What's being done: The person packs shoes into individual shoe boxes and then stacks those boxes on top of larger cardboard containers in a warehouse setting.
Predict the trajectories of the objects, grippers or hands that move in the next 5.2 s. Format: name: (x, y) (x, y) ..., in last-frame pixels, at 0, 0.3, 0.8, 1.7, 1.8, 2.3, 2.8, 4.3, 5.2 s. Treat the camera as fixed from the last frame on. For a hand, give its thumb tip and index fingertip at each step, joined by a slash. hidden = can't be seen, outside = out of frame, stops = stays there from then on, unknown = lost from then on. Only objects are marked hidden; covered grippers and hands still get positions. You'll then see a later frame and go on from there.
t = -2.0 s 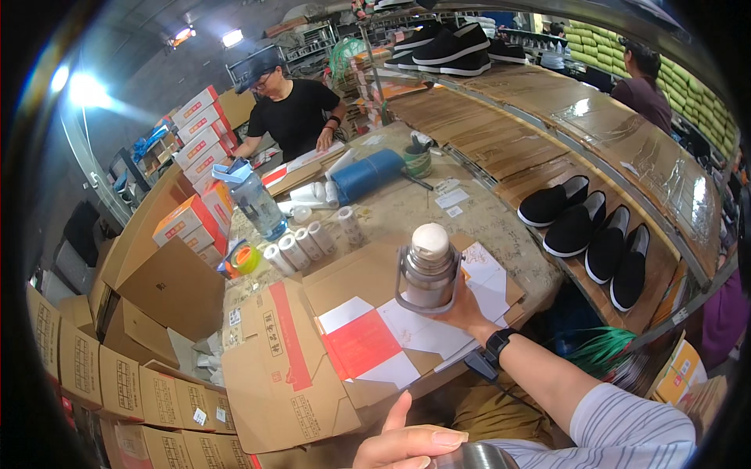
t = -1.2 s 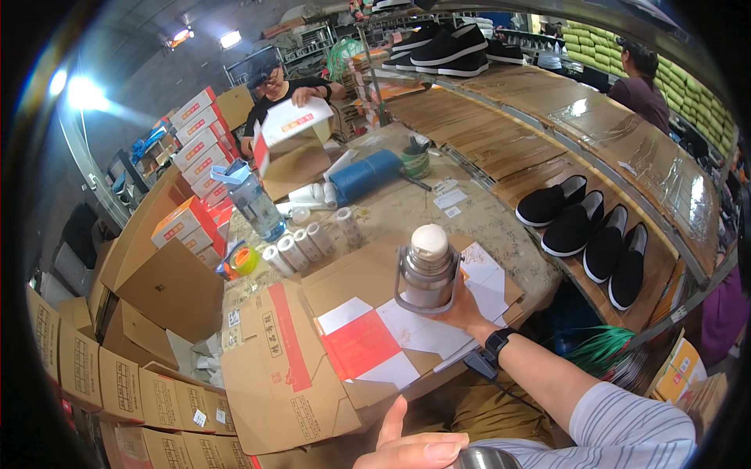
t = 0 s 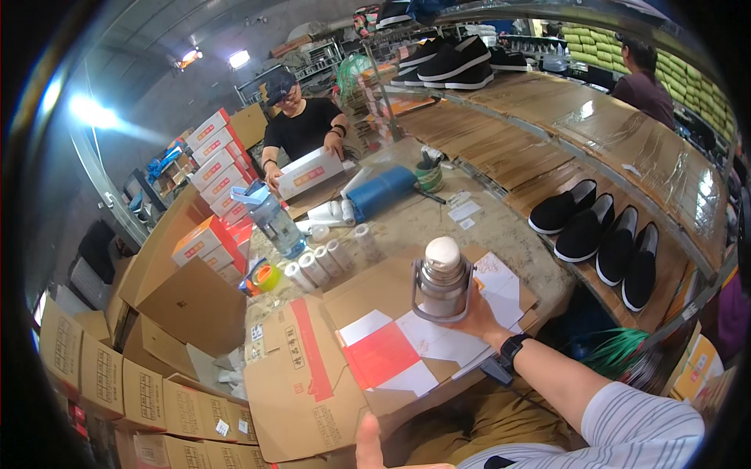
steel thermos cup lid: hidden hidden (472, 463) (483, 458) hidden hidden hidden hidden (391, 242)

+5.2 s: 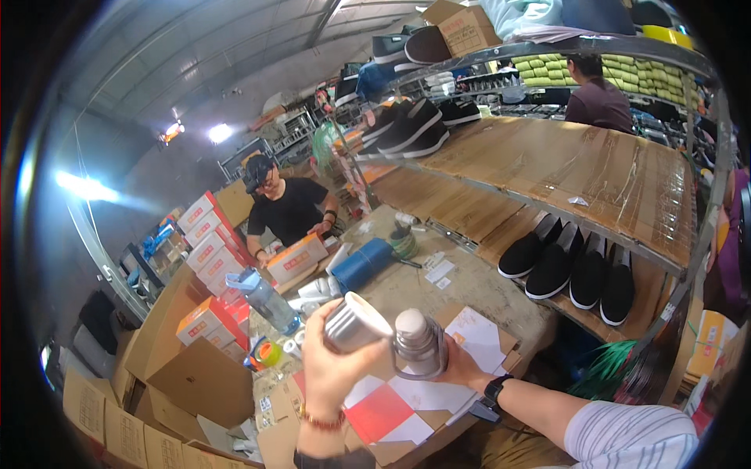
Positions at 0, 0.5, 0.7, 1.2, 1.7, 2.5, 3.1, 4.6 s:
steel thermos flask: (418, 352) (421, 356) (419, 356) (415, 356) (411, 357) (391, 347) (354, 275) (373, 264)
steel thermos cup lid: (356, 325) (376, 324) (370, 320) (324, 328) (335, 323) (370, 325) (340, 256) (359, 241)
left hand: (384, 344)/(344, 305) (428, 341)/(416, 309) (432, 348)/(426, 298) (436, 335)/(410, 287) (429, 334)/(428, 312) (371, 382)/(351, 367) (386, 410)/(367, 394) (385, 450)/(363, 435)

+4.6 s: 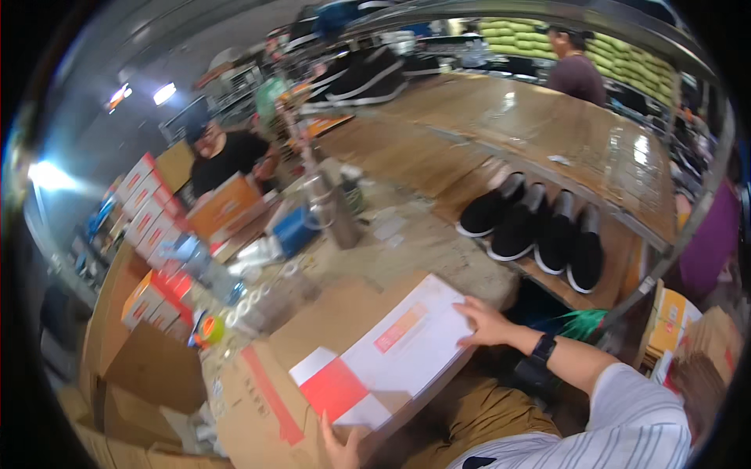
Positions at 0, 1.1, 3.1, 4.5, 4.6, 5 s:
brown shoe box with red stripe: (264, 405) (268, 408) (309, 368) (316, 372) (326, 366) (339, 361)
white and red flat box blank: (385, 354) (411, 354) (422, 304) hidden hidden hidden
flat brown box blanks with red stripe: hidden (274, 416) (426, 336) stops
left hand: (354, 426)/(329, 409) outside (271, 439)/(236, 415) (256, 402)/(252, 380) (278, 394)/(267, 381) (285, 387)/(259, 371)
right hand: (462, 341)/(461, 304) (496, 309)/(493, 310) (414, 335)/(403, 315) (347, 324)/(325, 287) (355, 328)/(334, 292) (378, 308)/(373, 282)

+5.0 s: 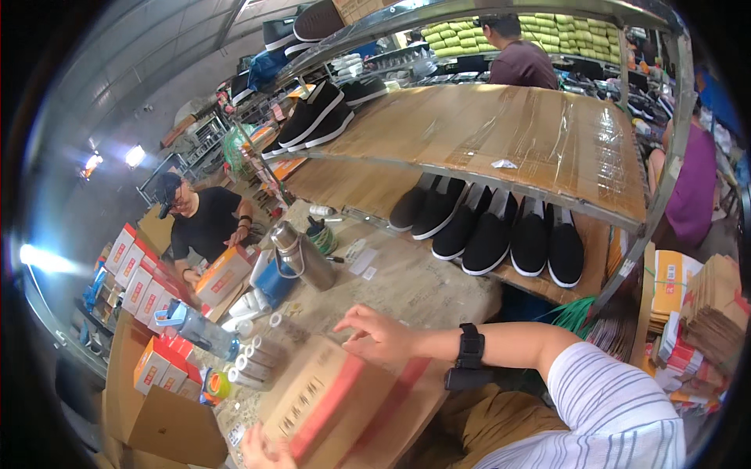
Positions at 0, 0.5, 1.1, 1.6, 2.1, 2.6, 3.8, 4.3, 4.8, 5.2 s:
brown shoe box with red stripe: (326, 405) (334, 394) (341, 352) hidden hidden hidden (303, 402) (305, 398) (303, 400) (297, 399)
pair of black slip-on shoes: (548, 243) (549, 238) (518, 284) (426, 334) (355, 329) hidden (320, 411) (322, 408) (320, 410) (312, 405)
left hand: (282, 436)/(258, 425) (325, 422)/(297, 406) (309, 424)/(288, 407) (332, 435)/(319, 424) (334, 424)/(319, 408) (329, 435)/(316, 427) (359, 430)/(342, 415) (357, 429)/(340, 413) (358, 430)/(341, 414) (358, 424)/(345, 415)
right hand: (347, 352)/(337, 329) (523, 234)/(538, 218) (504, 280)/(514, 281) (425, 388)/(443, 377) (397, 392)/(408, 396) (362, 403)/(356, 395) unknown

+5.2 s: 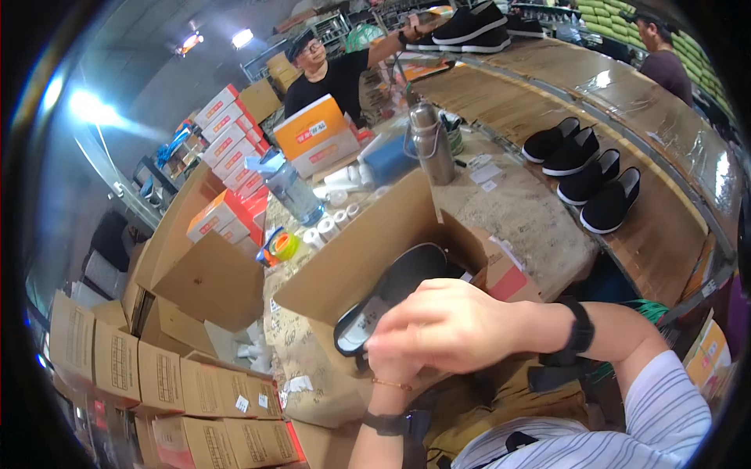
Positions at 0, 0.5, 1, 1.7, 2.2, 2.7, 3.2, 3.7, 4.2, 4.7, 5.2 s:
brown shoe box with red stripe: (378, 276) (373, 278) (380, 281) (381, 289) (396, 309) (404, 308) (427, 306) (409, 298) (407, 288) (423, 283) (405, 301)
pair of black slip-on shoes: (393, 287) (385, 299) (396, 298) (398, 305) hidden hidden hidden hidden hidden hidden hidden
left hand: (430, 325)/(422, 310) (422, 334)/(414, 315) (423, 334)/(423, 313) (333, 330)/(299, 313) (357, 354)/(346, 329) (408, 358)/(372, 305) (427, 367)/(396, 316) (456, 361)/(388, 383) outside/(382, 468) outside outside
right hand: (414, 361)/(376, 345) (403, 294)/(396, 278) (428, 266)/(413, 246) (458, 216)/(455, 211) (465, 287)/(417, 249) (452, 304)/(414, 271) (476, 246)/(462, 251) (479, 256)/(454, 265) (456, 252)/(445, 266) (473, 244)/(460, 255) (458, 260)/(447, 269)

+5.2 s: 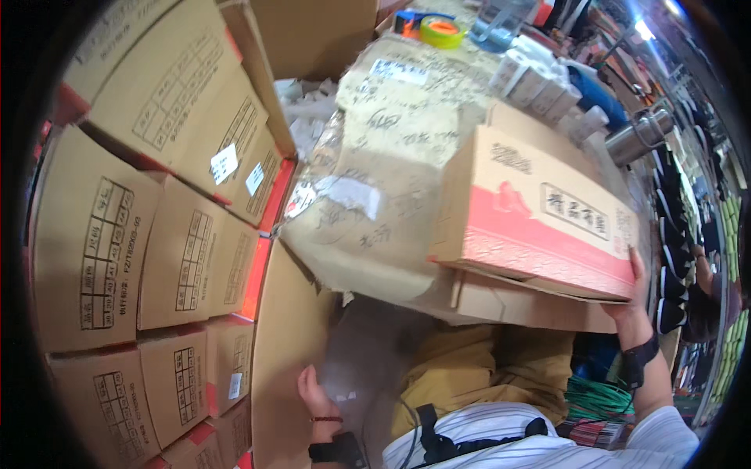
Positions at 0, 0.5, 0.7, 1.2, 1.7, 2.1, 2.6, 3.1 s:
brown shoe box with red stripe: (542, 217) (498, 241) (480, 270) (491, 309) (464, 310) (464, 352) (630, 250) hidden
left hand: (309, 366)/(312, 364) (473, 348)/(421, 295) (467, 342)/(417, 283) (510, 435)/(370, 379) outside/(318, 398) (442, 449)/(329, 353) (559, 413)/(527, 275) unknown
right hand: (632, 244)/(604, 235) (585, 312)/(554, 281) (564, 359)/(553, 297) (490, 409)/(543, 290) (490, 405)/(539, 284) (526, 441)/(590, 354) (704, 254)/(651, 138) (552, 214)/(562, 188)

